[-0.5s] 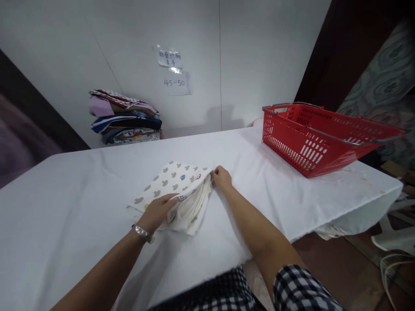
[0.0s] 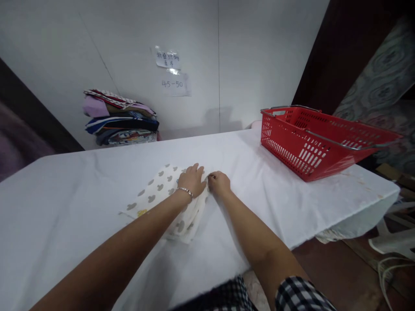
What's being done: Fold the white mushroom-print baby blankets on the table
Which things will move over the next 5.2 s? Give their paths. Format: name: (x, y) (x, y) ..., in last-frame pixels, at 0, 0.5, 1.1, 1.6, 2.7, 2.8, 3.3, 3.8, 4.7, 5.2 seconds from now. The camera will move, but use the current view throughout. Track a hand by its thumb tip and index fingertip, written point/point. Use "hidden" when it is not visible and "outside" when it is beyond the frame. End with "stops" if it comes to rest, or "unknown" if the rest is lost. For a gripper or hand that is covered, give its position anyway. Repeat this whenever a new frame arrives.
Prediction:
white mushroom-print baby blanket: (170, 195) (176, 201) (173, 204) (174, 205) (174, 203) (173, 203) (175, 201) (177, 201) (174, 201) (178, 199)
left hand: (206, 181)/(204, 169) (196, 171)/(197, 171) (197, 174)/(199, 173) (198, 174)/(198, 172) (196, 173)/(196, 171) (195, 172)/(196, 171) (200, 176)/(204, 176) (198, 175)/(204, 172) (169, 165)/(166, 165) (171, 166)/(165, 170)
right hand: (211, 176)/(208, 177) (206, 179)/(205, 178) (202, 185)/(201, 179) (199, 182)/(201, 178) (202, 178)/(201, 177) (202, 178)/(201, 178) (204, 177)/(202, 177) (203, 176)/(202, 177) (204, 176)/(202, 176) (211, 175)/(208, 173)

